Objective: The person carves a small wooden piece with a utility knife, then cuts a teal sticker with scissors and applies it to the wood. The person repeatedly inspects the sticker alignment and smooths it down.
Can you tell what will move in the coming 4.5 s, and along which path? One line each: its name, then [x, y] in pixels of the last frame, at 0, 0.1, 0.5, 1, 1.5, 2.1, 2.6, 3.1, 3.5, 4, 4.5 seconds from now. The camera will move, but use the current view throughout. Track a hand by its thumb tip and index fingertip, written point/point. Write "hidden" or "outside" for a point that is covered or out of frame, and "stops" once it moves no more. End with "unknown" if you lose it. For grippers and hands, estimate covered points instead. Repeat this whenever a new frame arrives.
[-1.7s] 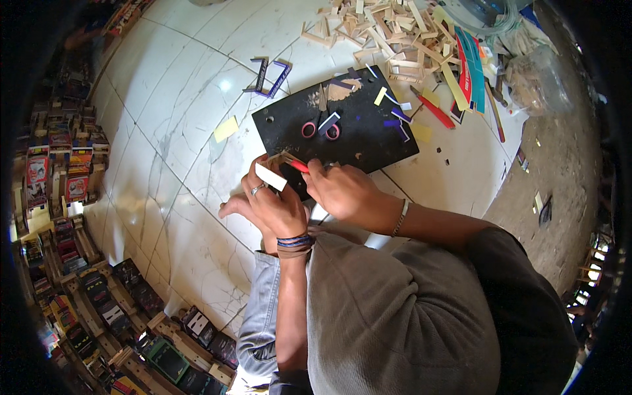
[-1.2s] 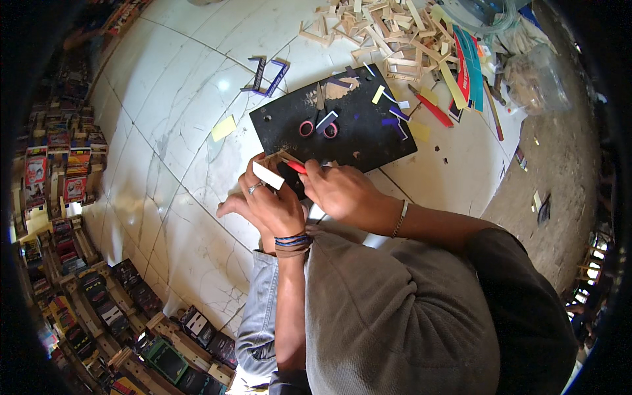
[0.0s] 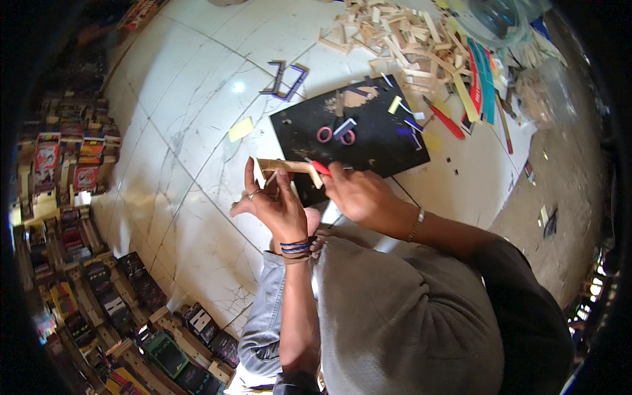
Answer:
U-shaped wooden piece: [288, 166] [282, 167] [303, 160] [316, 154] [315, 157] [314, 162] [318, 160] [316, 160] [314, 153] [308, 153] [306, 153]
red utility knife: [320, 167] [321, 159] [347, 164] [338, 138] [329, 144] [327, 153] [330, 153] [328, 147] [329, 144] [320, 142] [320, 140]
left hand: [285, 172]/[255, 160] [277, 169]/[249, 163] [300, 165]/[275, 163] [316, 157]/[280, 145] [295, 155]/[286, 153] [300, 170]/[295, 157] [308, 165]/[302, 156] [316, 184]/[307, 174] [245, 204]/[241, 206] [288, 151]/[268, 139] [272, 146]/[269, 132]
right hand: [327, 186]/[338, 172] [326, 181]/[338, 169] [350, 176]/[356, 162] [334, 157]/[348, 148] [325, 166]/[339, 161] [323, 175]/[337, 171] [325, 174]/[340, 169] [325, 170]/[340, 166] [320, 167]/[335, 162] [317, 162]/[332, 155] [317, 158]/[337, 154]

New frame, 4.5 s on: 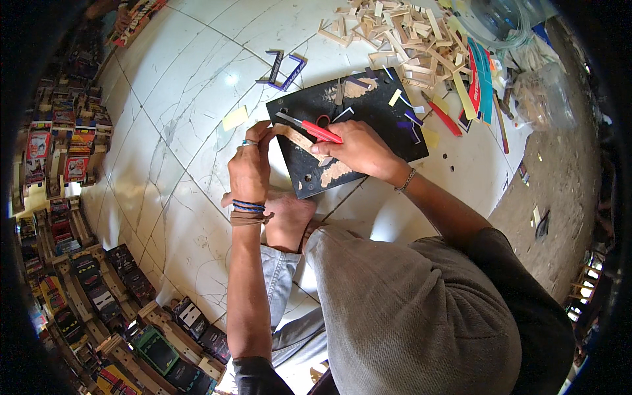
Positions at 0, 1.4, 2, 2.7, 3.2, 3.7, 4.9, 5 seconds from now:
U-shaped wooden piece: [302, 142] [310, 154] [312, 153] [313, 151] stops
red utility knife: [317, 130] [365, 176] [365, 177] stops
left hand: [268, 135]/[265, 120] [327, 180]/[327, 164] [331, 179]/[332, 161] [336, 178]/[335, 161] [334, 176]/[334, 159] stops
right hand: [313, 148]/[333, 145] [376, 197]/[369, 163] [376, 198]/[369, 167] [376, 196]/[369, 166] [374, 195]/[374, 171] [373, 192]/[377, 184] [367, 195]/[376, 188] [367, 196]/[375, 188]

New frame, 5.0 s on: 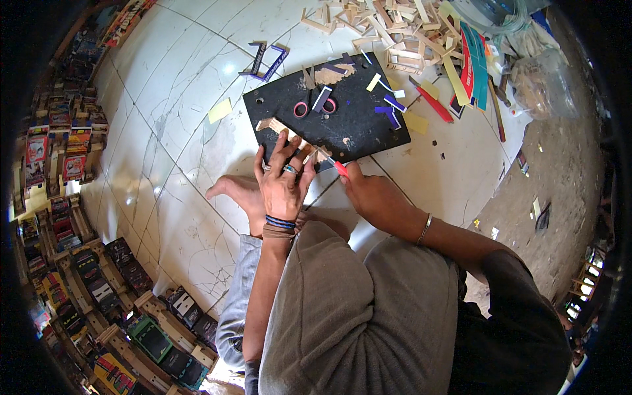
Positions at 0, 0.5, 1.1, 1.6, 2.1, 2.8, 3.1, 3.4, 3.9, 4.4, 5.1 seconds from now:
U-shaped wooden piece: [292, 136] [289, 135] [252, 176] [270, 203] [266, 215] [265, 217] [249, 221] [232, 210] [216, 233] [179, 223] [193, 228]
red utility knife: [341, 168] [339, 168] [282, 125] [263, 137] [262, 137] [275, 135] [286, 154] [280, 155] [273, 182] [268, 198] [283, 200]
left hand: [309, 163]/[309, 147] [305, 161]/[301, 146] [212, 191]/[233, 172] [220, 189]/[258, 170] [223, 184]/[258, 174] [232, 196]/[254, 184] [221, 197]/[233, 176] [213, 199]/[223, 168] [217, 204]/[211, 181] [217, 222]/[209, 190] [230, 230]/[231, 203]
right hand: [347, 184]/[356, 177] [352, 189]/[354, 176] [263, 169]/[267, 151] [244, 172]/[242, 170] [245, 174]/[238, 169] [263, 165]/[256, 160] [265, 181]/[264, 161] [259, 184]/[264, 179] [254, 203]/[258, 178] [259, 224]/[275, 181] [274, 234]/[297, 178]

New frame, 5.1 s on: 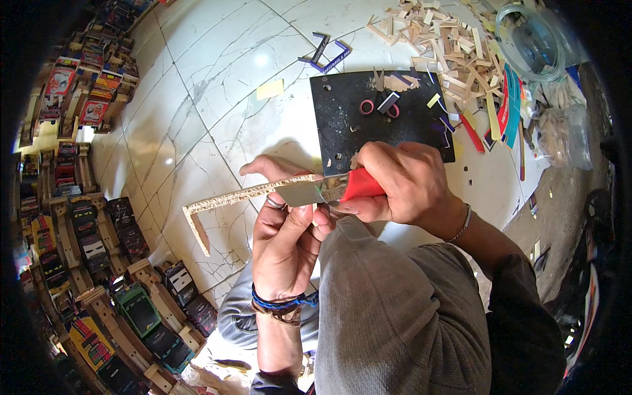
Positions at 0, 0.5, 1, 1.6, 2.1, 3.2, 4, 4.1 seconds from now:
U-shaped wooden piece: [251, 193] [260, 195] [266, 226] [272, 240] [275, 214] [259, 195] [284, 221] [286, 220]
red utility knife: [355, 185] [371, 180] [397, 179] [393, 212] [373, 179] [312, 213] [328, 219] [329, 218]
left hand: [297, 203]/[301, 176] [310, 207]/[313, 180] [309, 229]/[317, 204] [322, 240]/[324, 211] [317, 226]/[320, 197] [227, 241]/[224, 204] [253, 259]/[250, 219] [254, 257]/[253, 219]
right hand: [342, 216]/[370, 167] [356, 212]/[384, 164] [380, 209]/[406, 171] [380, 242]/[404, 186] [336, 236]/[323, 199] [313, 255]/[275, 167] [324, 256]/[280, 181] [327, 255]/[282, 180]

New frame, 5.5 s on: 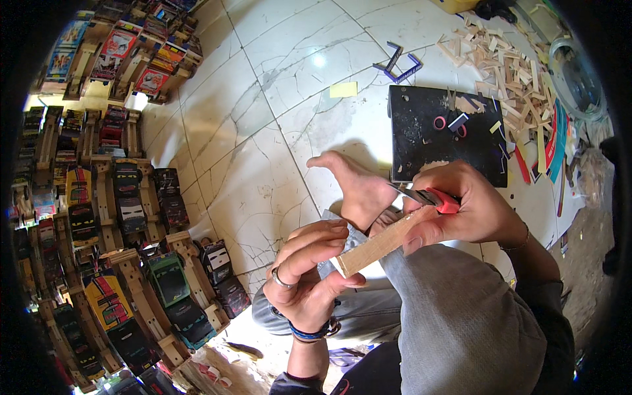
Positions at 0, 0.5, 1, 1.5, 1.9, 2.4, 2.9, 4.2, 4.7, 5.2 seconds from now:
U-shaped wooden piece: [385, 242] [383, 236] [370, 219] [378, 205] [404, 162] [417, 153] [396, 158] [402, 147] [407, 137] [416, 133]
red utility knife: [434, 199] [434, 201] [426, 200] [420, 195] [473, 156] [494, 117] stops
teal BISMILLAH sticker strip: [560, 140] [560, 140] [560, 140] [560, 140] [560, 140] [560, 140] [560, 140] [549, 135] [542, 70] [353, 160]
left hand: [355, 272]/[334, 242] [357, 263]/[336, 237] [356, 241]/[324, 214] [348, 203]/[340, 189] [366, 161]/[369, 161] [389, 165]/[389, 172] [343, 176]/[348, 176] [383, 170]/[389, 161] [398, 144]/[394, 123] [367, 151]/[354, 130]
right hand: [410, 255]/[420, 214] [404, 250]/[418, 215] [400, 223]/[410, 227] [393, 210]/[392, 212] [453, 169]/[466, 155] [476, 120]/[479, 116] [483, 111]/[482, 106] [550, 162]/[554, 156] [545, 77]/[544, 56] [452, 146]/[434, 130]

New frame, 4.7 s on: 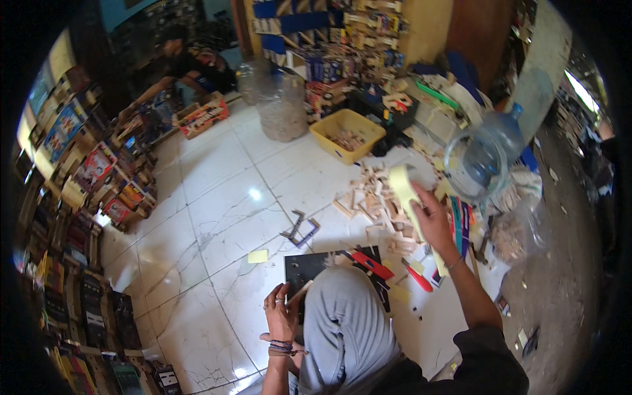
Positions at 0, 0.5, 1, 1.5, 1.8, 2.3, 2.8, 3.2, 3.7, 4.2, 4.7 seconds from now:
teal BISMILLAH sticker strip: [409, 202] [235, 323] [254, 310] [244, 337] [245, 344] [254, 347] [243, 353] [227, 354] [194, 351] [166, 345] [187, 344]
pink-handled scissors: [332, 260] [332, 260] [332, 260] [332, 260] [332, 260] [332, 260] [331, 269] [348, 255] [329, 178] [248, 342] [245, 347]
small blue and white sticker scrap: [336, 276] [336, 276] [336, 276] [336, 273] [382, 247] hidden hidden hidden hidden hidden hidden
left hand: [294, 299]/[289, 285] [256, 313]/[252, 298] [253, 314]/[244, 301] [251, 337]/[234, 325] [251, 344]/[236, 332] [260, 347]/[247, 336] [258, 345]/[242, 333] [231, 356]/[227, 333] [214, 345]/[199, 326] [191, 340]/[171, 330] [215, 334]/[191, 320]
right hand: [413, 206]/[412, 187] [309, 304]/[293, 298] [362, 272]/[364, 267] [339, 271]/[346, 265] [383, 249]/[385, 250] [379, 251]/[384, 253] [326, 275]/[348, 273] [350, 264]/[361, 258] [367, 194]/[341, 187] [266, 350]/[261, 335] [268, 369]/[252, 342]

